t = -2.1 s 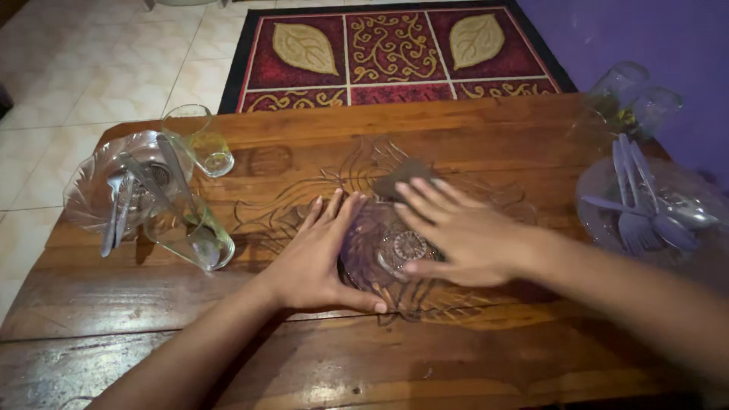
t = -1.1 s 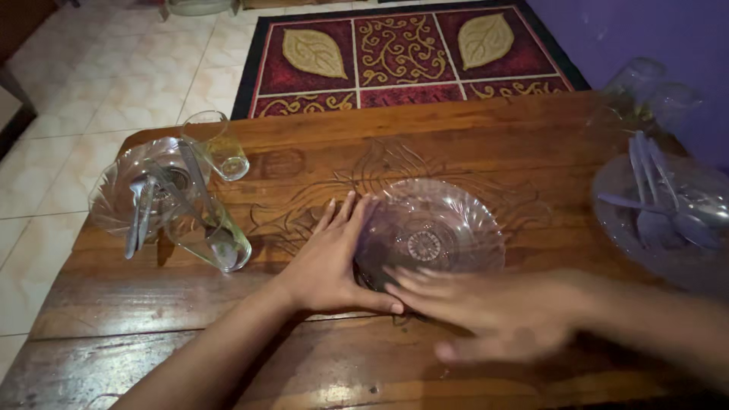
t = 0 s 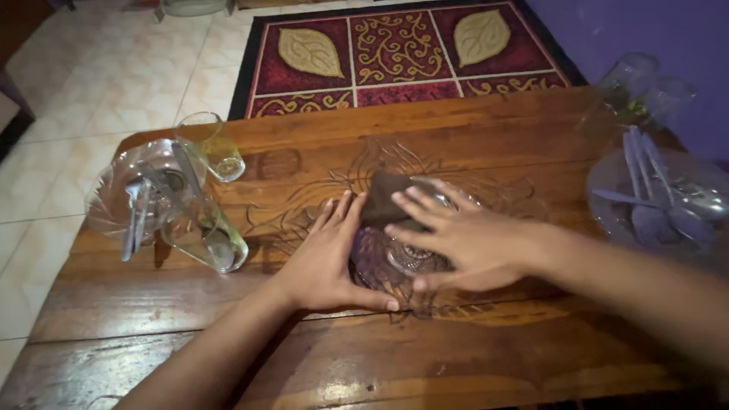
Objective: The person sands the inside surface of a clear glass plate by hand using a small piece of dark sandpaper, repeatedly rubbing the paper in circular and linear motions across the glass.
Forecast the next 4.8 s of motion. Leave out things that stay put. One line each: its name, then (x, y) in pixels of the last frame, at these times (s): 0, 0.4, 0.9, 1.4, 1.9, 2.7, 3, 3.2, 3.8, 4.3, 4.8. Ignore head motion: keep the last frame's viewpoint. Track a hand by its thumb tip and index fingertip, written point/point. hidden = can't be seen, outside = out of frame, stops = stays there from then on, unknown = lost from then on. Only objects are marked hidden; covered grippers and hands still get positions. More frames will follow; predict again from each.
small dark sandpaper piece: (394, 200) (390, 207) (453, 217) (413, 282) (378, 233) (391, 279) (451, 221) (383, 208) (402, 192) (451, 239) (422, 287)
right hand: (413, 290)/(386, 227) (395, 283)/(386, 209) (458, 294)/(462, 211) (468, 366)/(416, 285) (397, 297)/(382, 222) (433, 334)/(396, 269) (466, 280)/(462, 211) (396, 271)/(387, 195) (406, 256)/(396, 189) (467, 293)/(443, 236) (461, 335)/(409, 258)

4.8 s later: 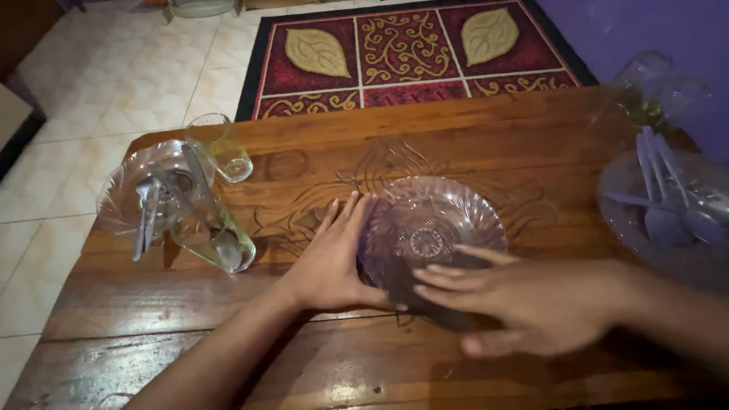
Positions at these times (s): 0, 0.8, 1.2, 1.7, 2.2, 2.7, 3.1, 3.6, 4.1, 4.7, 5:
small dark sandpaper piece: (426, 289) (467, 252) (382, 259) (400, 194) (460, 228) (437, 286) (387, 206) (443, 200) (458, 259) (439, 276) (417, 188)
right hand: (464, 339)/(413, 260) (478, 311)/(451, 241) (412, 324)/(382, 260) (405, 256)/(391, 195) (478, 263)/(466, 233) (466, 319)/(423, 279) (397, 265)/(383, 199) (449, 258)/(445, 201) (473, 299)/(452, 269) (470, 322)/(432, 273) (419, 251)/(409, 188)

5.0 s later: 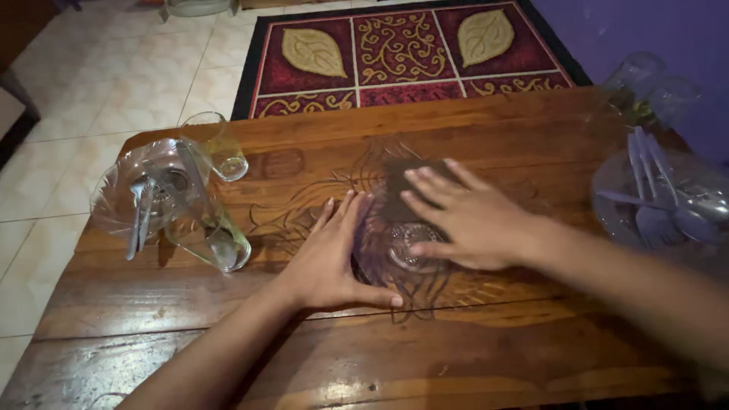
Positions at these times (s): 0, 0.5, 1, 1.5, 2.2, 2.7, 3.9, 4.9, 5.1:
small dark sandpaper piece: (412, 190) (460, 246) (408, 276) (382, 210) (380, 220) (444, 198) (465, 243) (384, 223) (432, 273)
right hand: (415, 252)/(405, 190) (473, 301)/(434, 254) (434, 326)/(395, 286) (397, 266)/(380, 208) (388, 275)/(372, 215) (450, 253)/(434, 208) (477, 300)/(439, 265) (393, 281)/(375, 225) (467, 321)/(419, 287)

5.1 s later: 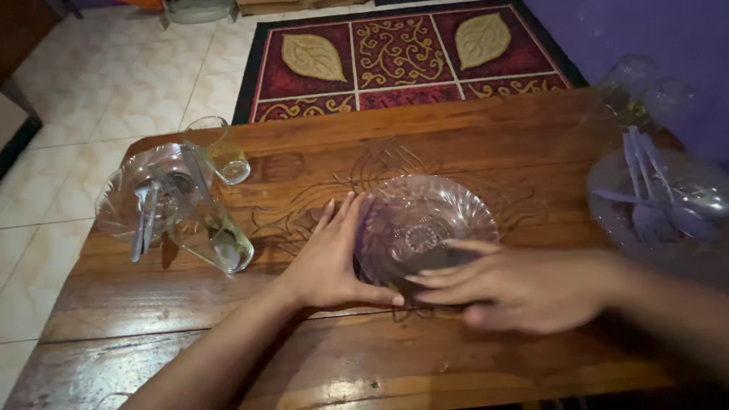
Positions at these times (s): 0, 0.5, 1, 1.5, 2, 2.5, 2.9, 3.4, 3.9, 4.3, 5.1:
small dark sandpaper piece: (433, 274) (383, 239) (433, 201) (461, 245) (392, 256) (389, 207) (471, 244) (394, 274) (386, 209) (461, 224) (399, 194)
right hand: (468, 323)/(420, 289) (402, 291)/(375, 246) (443, 246)/(428, 193) (482, 297)/(453, 250) (427, 316)/(396, 255) (398, 274)/(383, 211) (494, 287)/(469, 258) (453, 334)/(406, 285) (398, 278)/(384, 213) (476, 274)/(468, 240) (419, 261)/(407, 202)

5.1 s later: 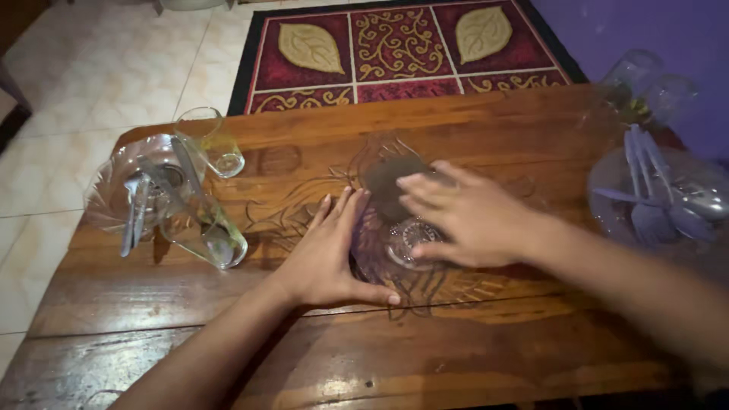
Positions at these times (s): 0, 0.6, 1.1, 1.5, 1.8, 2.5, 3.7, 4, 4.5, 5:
small dark sandpaper piece: (396, 189) (440, 194) (438, 265) (381, 228) (451, 221) (449, 243) (390, 262) (430, 193) (449, 262) (385, 259)
right hand: (416, 257)/(404, 198) (456, 248)/(449, 193) (469, 304)/(445, 272) (406, 278)/(386, 226) (463, 262)/(450, 225) (469, 289)/(456, 250) (447, 317)/(416, 279) (450, 251)/(438, 196) (474, 292)/(460, 282) (438, 296)/(401, 270)

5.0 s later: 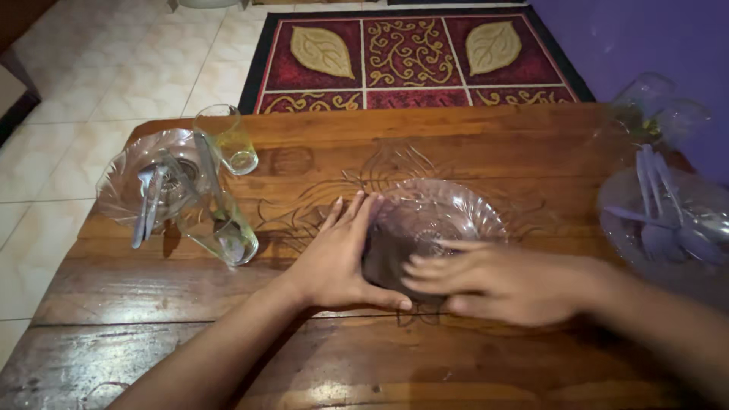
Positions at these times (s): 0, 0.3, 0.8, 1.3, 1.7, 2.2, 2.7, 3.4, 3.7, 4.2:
small dark sandpaper piece: (399, 264) (450, 216) (450, 264) (390, 255) (444, 201) (462, 262) (394, 258) (422, 272) (438, 184) (468, 263)
right hand: (452, 305)/(413, 276) (477, 248)/(460, 228) (487, 307)/(460, 265) (437, 332)/(398, 261) (473, 274)/(450, 213) (500, 292)/(475, 282) (439, 302)/(404, 268) (463, 317)/(425, 300) (440, 249)/(434, 186) (483, 274)/(474, 276)

